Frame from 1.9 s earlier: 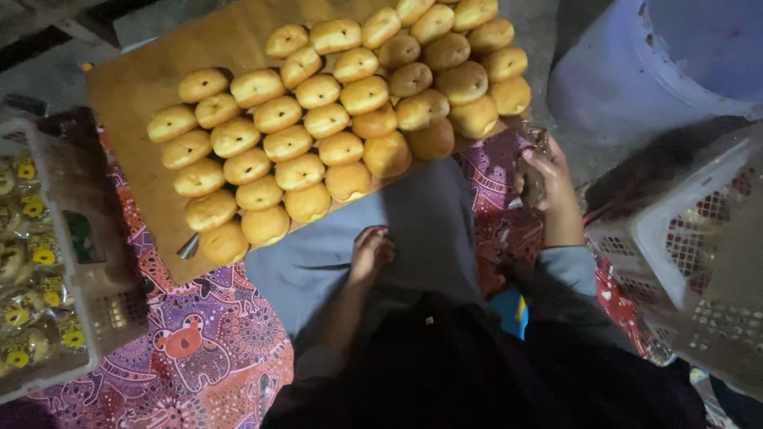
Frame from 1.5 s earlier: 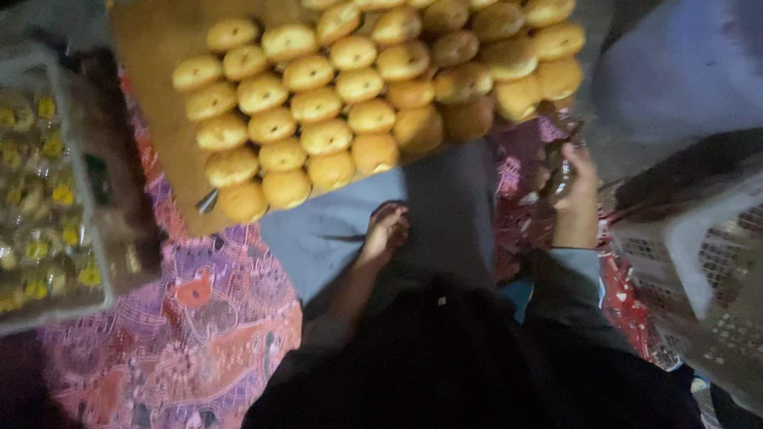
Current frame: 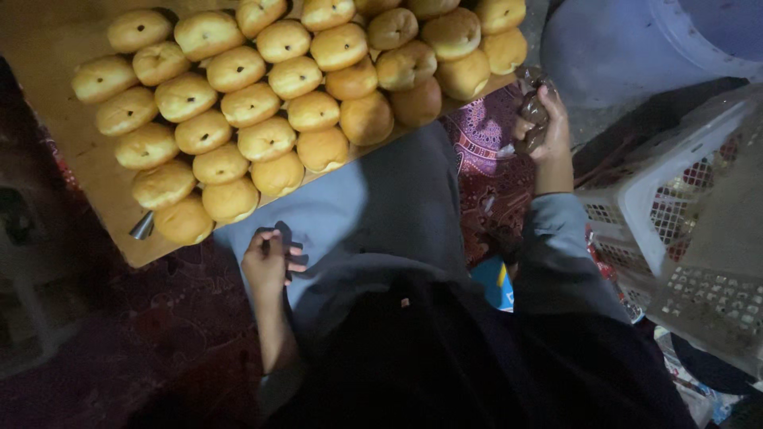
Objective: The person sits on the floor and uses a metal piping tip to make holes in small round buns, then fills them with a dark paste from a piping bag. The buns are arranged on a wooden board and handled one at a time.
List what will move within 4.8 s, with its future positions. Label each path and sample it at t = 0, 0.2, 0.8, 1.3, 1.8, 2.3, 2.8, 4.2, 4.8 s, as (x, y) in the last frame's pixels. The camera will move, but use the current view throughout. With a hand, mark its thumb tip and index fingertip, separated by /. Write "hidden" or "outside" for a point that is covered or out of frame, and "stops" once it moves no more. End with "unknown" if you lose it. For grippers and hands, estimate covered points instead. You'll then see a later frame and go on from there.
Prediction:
piping bag of dark paste: (533, 107) (531, 106) (521, 108) (525, 104) (530, 100) (544, 97) (542, 97) (561, 107) (453, 197)
left hand: (276, 232)/(282, 235) (276, 233)/(283, 235) (276, 231)/(282, 235) (277, 233)/(282, 235) (278, 230)/(282, 231) (278, 232)/(283, 235) (278, 234)/(285, 240) (280, 236)/(286, 239) (433, 192)/(432, 161)
right hand: (544, 89)/(537, 84) (540, 84)/(531, 86) (520, 91)/(518, 95) (513, 110)/(522, 96) (526, 102)/(537, 89) (552, 89)/(555, 87) (519, 97)/(532, 88) (558, 91)/(568, 94) (483, 181)/(453, 162)

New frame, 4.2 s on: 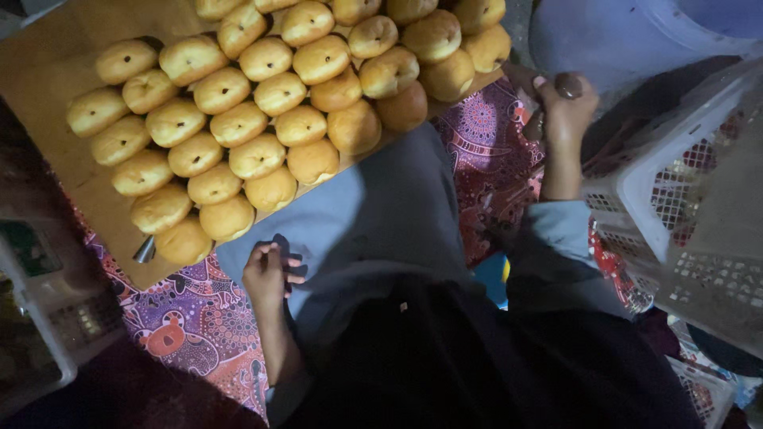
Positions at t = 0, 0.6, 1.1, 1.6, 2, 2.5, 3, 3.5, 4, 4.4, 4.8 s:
piping bag of dark paste: (546, 95) (437, 198) (366, 222) (347, 224) (376, 227) (405, 207) (476, 163) (534, 31) (516, 39) (511, 31) (505, 46)
left hand: (274, 247)/(280, 249) (415, 195)/(413, 164) (325, 202)/(334, 182) (282, 213)/(300, 198) (332, 215)/(351, 195) (392, 207)/(379, 164) (392, 220)/(377, 179) (302, 221)/(321, 209) (320, 220)/(331, 209) (375, 238)/(354, 210) (291, 253)/(258, 239)
right hand: (541, 80)/(552, 82) (466, 180)/(435, 163) (389, 261)/(379, 220) (387, 212)/(375, 215) (383, 259)/(376, 186) (399, 227)/(389, 204) (479, 151)/(470, 121) (529, 16)/(524, 5) (503, 10)/(506, 6) (513, 11)/(518, 21) (498, 19)/(505, 31)

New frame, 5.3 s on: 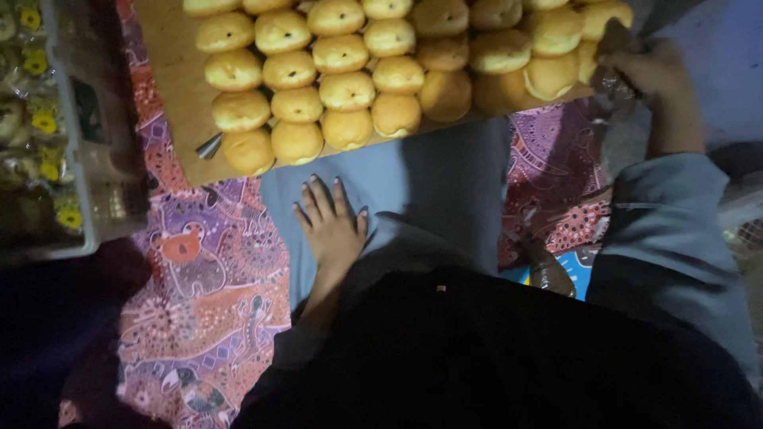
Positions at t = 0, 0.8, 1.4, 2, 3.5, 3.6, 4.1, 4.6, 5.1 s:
piping bag of dark paste: (619, 62) (630, 49) (650, 54) (688, 23) (626, 11) (626, 12) outside outside outside
left hand: (364, 212)/(331, 179) (365, 206)/(336, 175) (365, 206)/(338, 174) (366, 201)/(338, 171) (375, 189)/(349, 158) stops
right hand: (607, 59)/(615, 61) (620, 46)/(630, 23) (627, 52)/(636, 35) (667, 21)/(675, 8) (609, 10)/(610, 2) (612, 10)/(612, 2) outside outside outside

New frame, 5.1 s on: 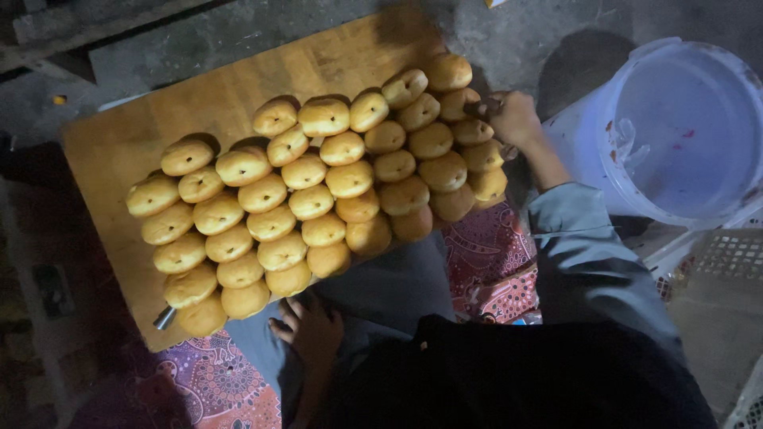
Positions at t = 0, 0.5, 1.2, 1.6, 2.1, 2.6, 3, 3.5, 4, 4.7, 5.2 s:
piping bag of dark paste: (492, 111) (505, 108) (489, 76) (489, 80) (491, 83) (509, 113) (473, 211) (459, 260) (494, 314) (502, 296) (491, 279)
left hand: (333, 308)/(302, 287) (335, 309)/(302, 288) (337, 306)/(307, 288) (337, 306)/(307, 286) (339, 307)/(307, 286) (337, 305)/(306, 288) (408, 297)/(389, 270) (416, 312)/(415, 312) (500, 297)/(498, 302) (490, 305)/(483, 303) (485, 277)/(487, 273)
right hand: (482, 108)/(483, 105) (492, 103)/(494, 96) (483, 72)/(490, 73) (491, 78)/(490, 75) (495, 85)/(494, 79) (524, 98)/(517, 102) (504, 215)/(472, 207) (481, 274)/(473, 223) (519, 301)/(502, 298) (500, 291)/(493, 290) (503, 293)/(485, 285)

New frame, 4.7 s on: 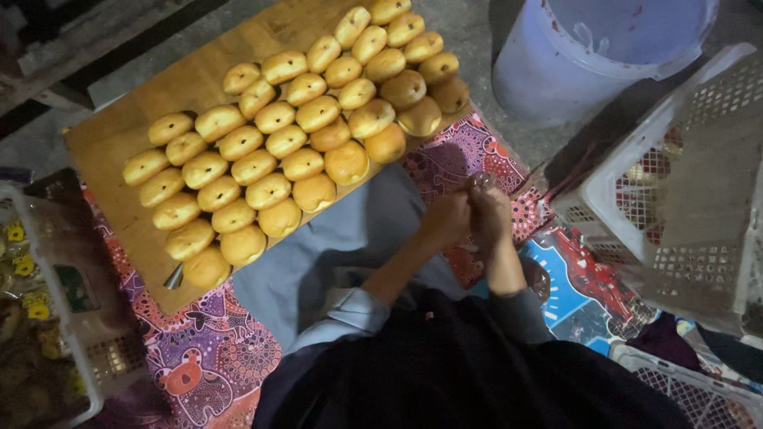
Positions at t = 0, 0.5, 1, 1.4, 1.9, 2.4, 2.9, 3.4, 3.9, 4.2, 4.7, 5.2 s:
piping bag of dark paste: (479, 193) (459, 170) (468, 165) (469, 145) (468, 150) (463, 148) (460, 156) (455, 165) (446, 172) (437, 180) (470, 205) (480, 196)
left hand: (468, 203)/(464, 206) (455, 173)/(461, 176) (450, 173)/(454, 180) (452, 157)/(453, 181) (455, 162)/(466, 156) (448, 157)/(459, 161) (452, 176)/(452, 182) (445, 201)/(448, 213) (449, 228)/(448, 227) (443, 223)/(445, 231) (480, 237)/(472, 240) (482, 247)/(473, 246)
right hand: (476, 189)/(470, 190) (466, 169)/(450, 170) (457, 168)/(452, 158) (468, 155)/(449, 146) (474, 141)/(462, 154) (461, 155)/(449, 156) (458, 157)/(456, 155) (456, 152)/(455, 153) (433, 155)/(431, 149) (443, 180)/(429, 164) (475, 190)/(477, 202) (483, 176)/(488, 184)

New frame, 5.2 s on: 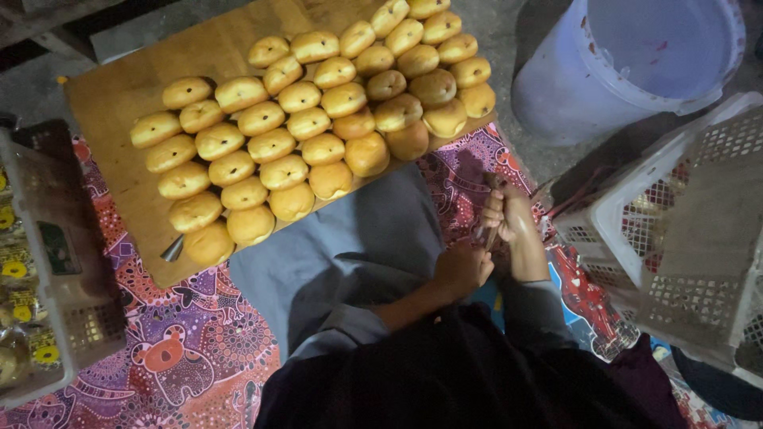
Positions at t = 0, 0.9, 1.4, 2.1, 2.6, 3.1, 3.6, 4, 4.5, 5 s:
piping bag of dark paste: (494, 209) (455, 196) (446, 186) (441, 176) (447, 153) (424, 132) (425, 135) (427, 101) (405, 96) (410, 100)
left hand: (491, 259)/(481, 258) (478, 264)/(468, 264) (475, 255)/(469, 256) (475, 256)/(469, 249) (476, 259)/(466, 239) (469, 254)/(464, 246) (470, 252)/(465, 241) stops
right hand: (498, 189)/(502, 198) (433, 174)/(430, 161) (423, 168)/(423, 167) (422, 164)/(422, 163) (435, 151)/(445, 147) (405, 127)/(418, 123) (405, 132)/(417, 128) (410, 109)/(422, 102) (392, 97)/(405, 90) (397, 97)/(409, 101)

